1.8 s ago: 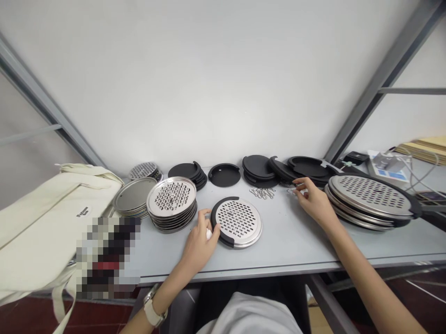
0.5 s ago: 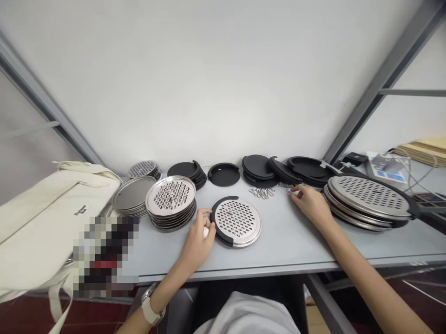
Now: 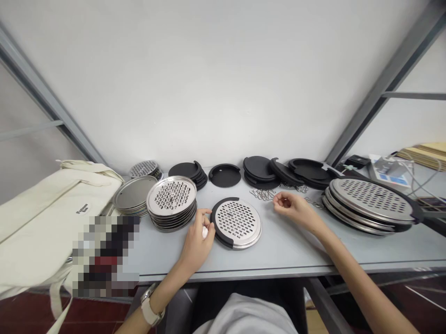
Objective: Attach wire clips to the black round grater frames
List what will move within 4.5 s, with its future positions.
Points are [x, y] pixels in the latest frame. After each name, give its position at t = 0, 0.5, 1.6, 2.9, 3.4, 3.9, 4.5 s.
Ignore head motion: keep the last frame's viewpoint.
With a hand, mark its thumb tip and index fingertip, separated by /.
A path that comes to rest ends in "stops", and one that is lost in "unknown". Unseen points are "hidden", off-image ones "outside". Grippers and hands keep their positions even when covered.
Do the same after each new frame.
small wire clip: [274, 201] [229, 213] [229, 225] [225, 222] [224, 223] [224, 226] [230, 226]
left hand: [211, 224]/[212, 214] [226, 216]/[227, 212] [226, 227]/[228, 228] [221, 225]/[222, 215] [220, 224]/[219, 216] [220, 228]/[220, 219] [226, 235]/[228, 231]
right hand: [275, 206]/[276, 207] [232, 219]/[235, 220] [233, 229]/[234, 227] [232, 228]/[232, 230] [230, 229]/[230, 230] [229, 231]/[229, 232] [231, 226]/[232, 225]

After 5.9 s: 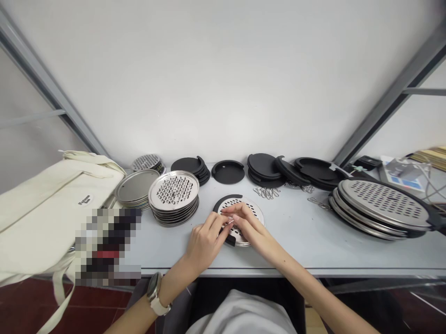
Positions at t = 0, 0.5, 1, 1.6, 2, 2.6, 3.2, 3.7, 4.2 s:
small wire clip: [231, 220] [229, 229] [234, 229] [233, 223] [235, 226] [237, 226] [235, 222] stops
left hand: [229, 225]/[229, 223] [220, 218]/[220, 220] [220, 220]/[222, 220] [226, 225]/[229, 226] [229, 227]/[234, 228] [229, 229]/[238, 226] [227, 226]/[234, 223] [228, 226]/[233, 225] [225, 224]/[231, 222]
right hand: [235, 214]/[228, 213] [233, 229]/[233, 230] [237, 230]/[237, 231] [235, 226]/[238, 227] [237, 227]/[239, 228] [238, 227]/[237, 224] [238, 223]/[235, 222] [237, 225]/[235, 224] [237, 226]/[237, 226]

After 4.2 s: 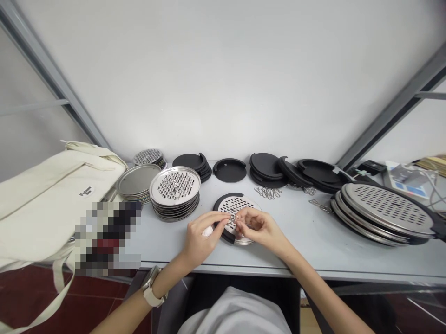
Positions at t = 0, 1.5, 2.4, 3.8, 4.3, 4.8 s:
left hand: [225, 222]/[231, 219] [225, 226]/[228, 228] [225, 227]/[225, 233] [220, 227]/[227, 221] [220, 228]/[230, 223] [218, 227]/[230, 224]

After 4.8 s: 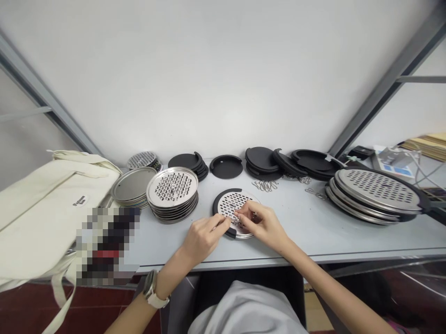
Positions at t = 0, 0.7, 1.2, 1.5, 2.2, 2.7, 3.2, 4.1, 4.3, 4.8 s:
small wire clip: [235, 218] [235, 216] [236, 215] [236, 214] [237, 213] [238, 213] [243, 208] [251, 201] [257, 199] [260, 195]
left hand: [219, 224]/[231, 220] [219, 222]/[228, 217] [223, 222]/[228, 218] [221, 222]/[229, 217] [224, 224]/[230, 218] [224, 224]/[229, 219] [226, 225]/[228, 224] [227, 228]/[229, 228] stops
right hand: [239, 214]/[241, 220] [240, 216]/[240, 220] [239, 215]/[238, 214] [239, 213]/[243, 219] [240, 213]/[240, 213] [239, 211]/[243, 218] [244, 206]/[245, 213] [254, 196]/[254, 207] [257, 194]/[260, 207] [265, 187]/[255, 184]

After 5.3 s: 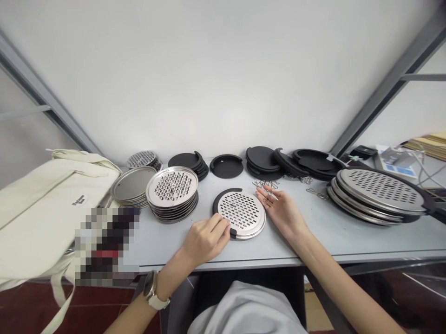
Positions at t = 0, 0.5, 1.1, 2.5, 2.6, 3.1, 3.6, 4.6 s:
round metal grater with black frame: [239, 213] [239, 213] [240, 212] [248, 222] [246, 218] [245, 217] [232, 218] [231, 224]
small wire clip: [269, 197] [268, 196] [268, 194] [272, 196] [272, 196] [271, 196] [250, 224] [267, 208]
left hand: [225, 227]/[227, 227] [220, 215]/[212, 220] [222, 216]/[213, 220] [229, 236]/[237, 229] [227, 233]/[237, 227] [235, 238]/[234, 232] [212, 214]/[213, 212] [248, 212]/[243, 207]
right hand: [271, 192]/[268, 187] [271, 189]/[266, 185] [273, 187]/[268, 183] [280, 189]/[279, 192] [279, 189]/[279, 193] [273, 191]/[271, 197] [251, 216]/[249, 226] [269, 215]/[259, 205]

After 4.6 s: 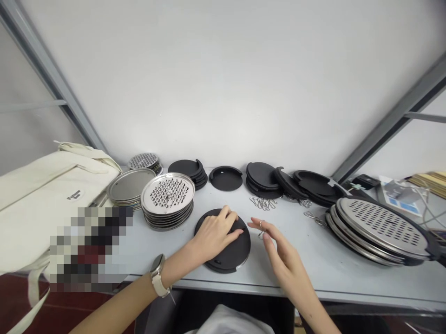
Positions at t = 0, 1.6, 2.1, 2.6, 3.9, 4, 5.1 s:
small wire clip: [261, 229] [237, 225] [234, 225] [234, 225] [240, 225] stops
left hand: [241, 230]/[237, 224] [232, 226]/[234, 224] [229, 225]/[235, 222] [230, 223]/[235, 221] [238, 236]/[241, 217] stops

